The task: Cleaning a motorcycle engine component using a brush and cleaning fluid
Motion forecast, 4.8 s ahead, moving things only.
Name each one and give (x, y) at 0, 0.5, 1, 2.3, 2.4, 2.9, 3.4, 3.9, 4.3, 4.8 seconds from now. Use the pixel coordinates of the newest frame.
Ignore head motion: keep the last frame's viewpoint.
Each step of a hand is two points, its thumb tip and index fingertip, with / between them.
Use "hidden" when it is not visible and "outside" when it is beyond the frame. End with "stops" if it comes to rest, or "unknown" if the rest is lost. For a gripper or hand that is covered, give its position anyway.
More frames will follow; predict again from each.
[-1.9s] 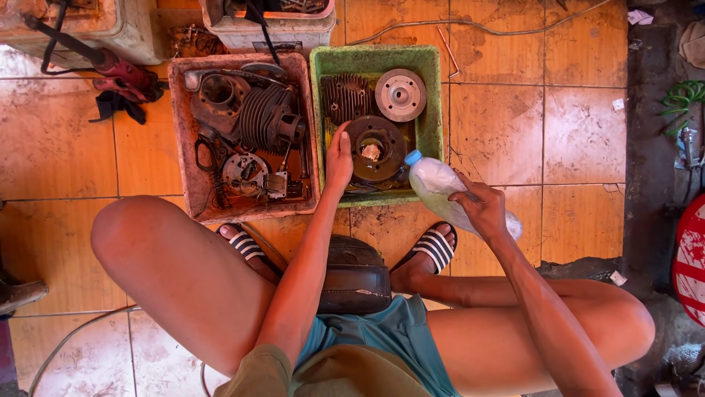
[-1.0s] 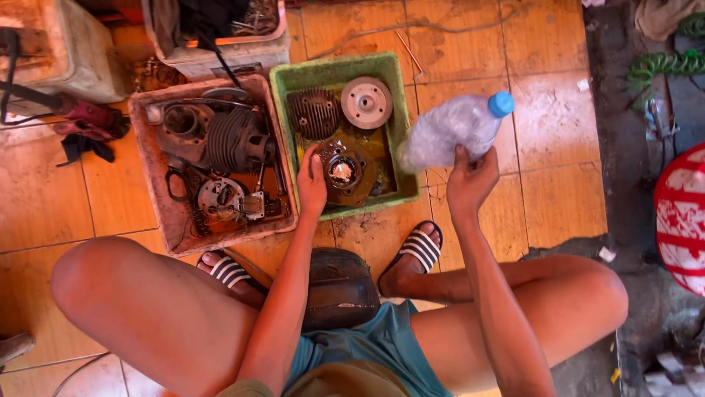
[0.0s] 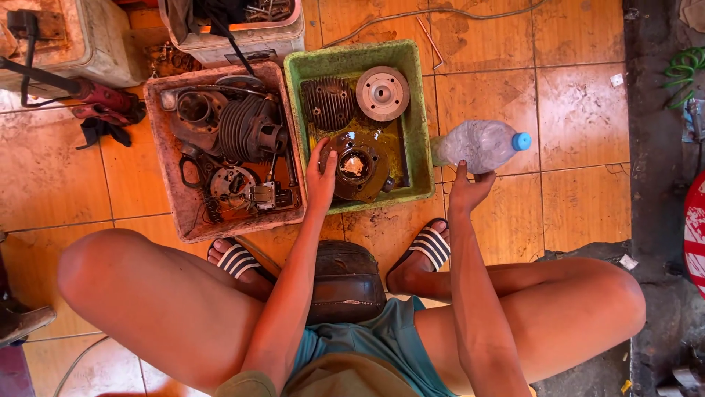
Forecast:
yellow-handled wire brush: hidden hidden (319, 176) (296, 170) (286, 157) (368, 123) (379, 147) (379, 147) (361, 151) (368, 144)
left hand: (334, 152)/(328, 137) (295, 150)/(306, 139) (306, 159)/(311, 163) (306, 186)/(302, 188) (293, 181)/(291, 182) (348, 176)/(337, 171) (348, 165)/(307, 152) (344, 162)/(325, 160) stops
right hand: (462, 161)/(485, 163) (447, 169)/(463, 173) (318, 232)/(320, 220) (277, 201)/(306, 200) (278, 199)/(310, 202) (359, 145)/(358, 146) (381, 153)/(387, 142) (379, 149)/(386, 149) (359, 160)/(366, 158) (365, 152)/(374, 149)

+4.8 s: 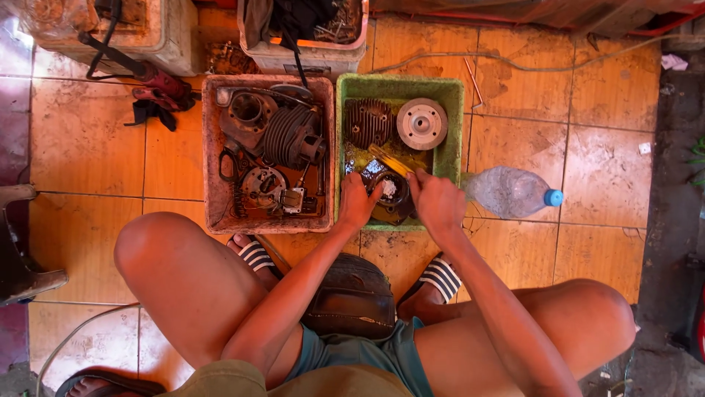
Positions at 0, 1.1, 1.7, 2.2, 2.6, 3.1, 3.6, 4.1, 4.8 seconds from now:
yellow-handled wire brush: (408, 172) (415, 174) (411, 176) (402, 186) (410, 174) (403, 182) (440, 185) (423, 193) (418, 191)
left hand: (382, 184)/(363, 180) (381, 185)/(363, 180) (382, 187)/(363, 181) (381, 191)/(362, 180) (384, 192)/(362, 181) (380, 190)/(361, 176) (379, 190)/(358, 167) (386, 175)/(369, 163) (385, 168)/(370, 163)
right hand: (405, 180)/(412, 178) (412, 177)/(419, 176) (406, 179)/(413, 181) (396, 186)/(404, 190) (404, 180)/(412, 181) (400, 182)/(407, 184) (437, 182)/(443, 184) (424, 202)/(421, 176) (415, 202)/(413, 176)

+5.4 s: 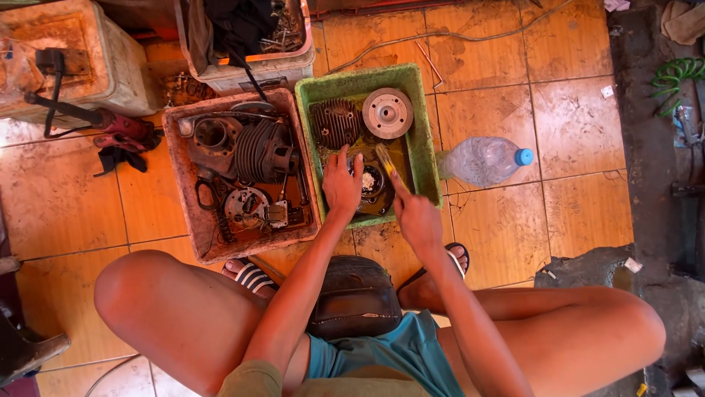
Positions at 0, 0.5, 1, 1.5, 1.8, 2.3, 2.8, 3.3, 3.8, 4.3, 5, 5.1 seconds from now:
yellow-handled wire brush: (399, 185) (397, 194) (397, 204) (400, 209) (396, 177) (395, 176) (394, 174) (395, 176) (393, 177) (395, 182) (399, 206) (398, 217)
right hand: (397, 197)/(392, 175) (392, 212)/(393, 188) (389, 219)/(390, 196) (397, 226)/(396, 202) (390, 190)/(389, 166) (392, 189)/(390, 165) (392, 186)/(388, 163) (390, 189)/(391, 164) (388, 189)/(390, 166) (388, 193)/(390, 171) (394, 220)/(393, 199) (397, 231)/(395, 208)

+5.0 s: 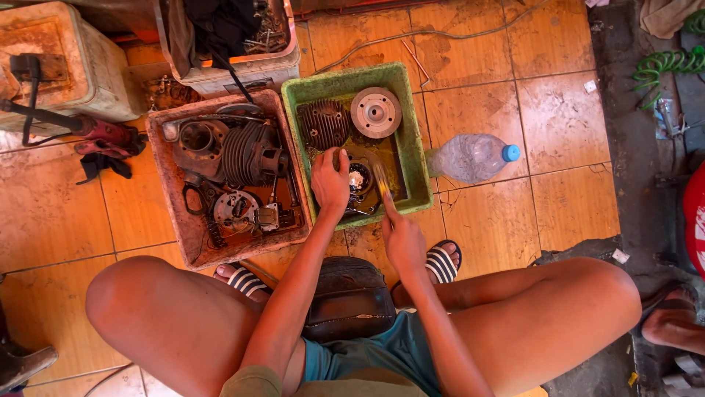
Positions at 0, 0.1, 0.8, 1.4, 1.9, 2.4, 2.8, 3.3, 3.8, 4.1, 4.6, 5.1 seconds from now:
yellow-handled wire brush: (390, 204) (390, 215) (384, 173) (392, 217) (392, 219) (388, 194) (390, 218) (388, 216) (386, 213) (385, 194) stops
right hand: (386, 219)/(384, 198) (389, 229)/(387, 206) (382, 184)/(377, 165) (392, 233)/(390, 208) (391, 233)/(388, 208) (385, 207)/(384, 188) (387, 232)/(387, 208) (385, 230)/(386, 205) (383, 228)/(385, 202) (378, 209)/(381, 187) stops

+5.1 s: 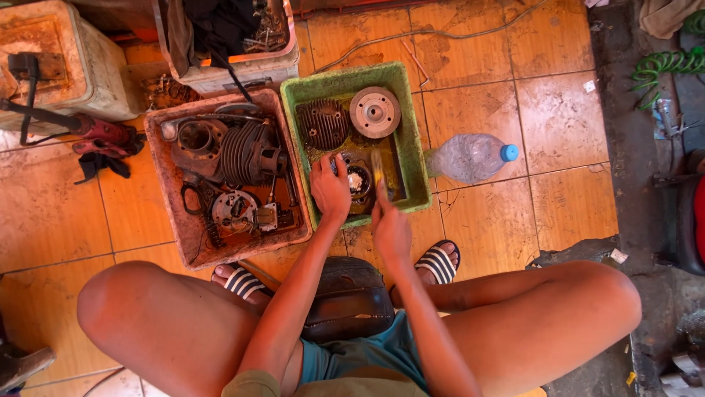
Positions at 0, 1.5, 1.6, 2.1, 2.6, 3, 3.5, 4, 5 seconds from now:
yellow-handled wire brush: (382, 193) (406, 191) (396, 197) (399, 192) (411, 181) (413, 183) (402, 186) (392, 203) (418, 192)
left hand: (338, 157)/(334, 155) (351, 167)/(340, 148) stops
right hand: (377, 208)/(379, 186) (391, 195)/(405, 190) (378, 201)/(396, 195) (383, 197)/(401, 188) (394, 190)/(415, 178) (396, 191)/(417, 179) (384, 194)/(404, 186) (376, 204)/(396, 200) (396, 198)/(420, 193)

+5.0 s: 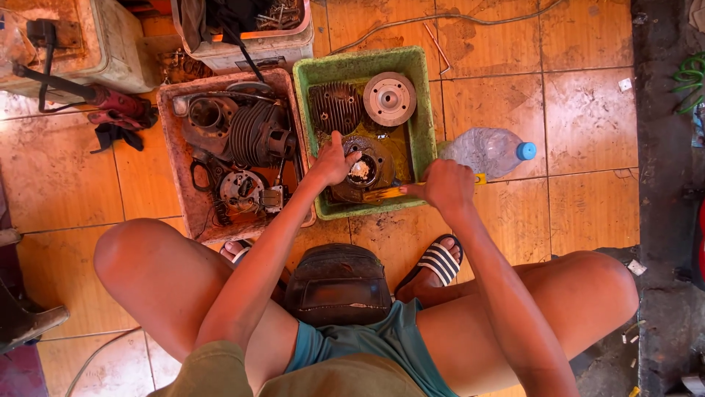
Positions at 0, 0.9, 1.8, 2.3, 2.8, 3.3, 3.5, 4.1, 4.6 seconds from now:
yellow-handled wire brush: (424, 187) (395, 184) (417, 169) (409, 175) (385, 190) (400, 177) (404, 175) (399, 178) (415, 167)
right hand: (401, 191)/(426, 188) (375, 192)/(394, 182) (400, 177)/(416, 163) (391, 183)/(406, 171) (370, 199)/(382, 186) (382, 187)/(399, 175) (389, 185)/(403, 170) (386, 191)/(397, 176) (399, 179)/(412, 166)

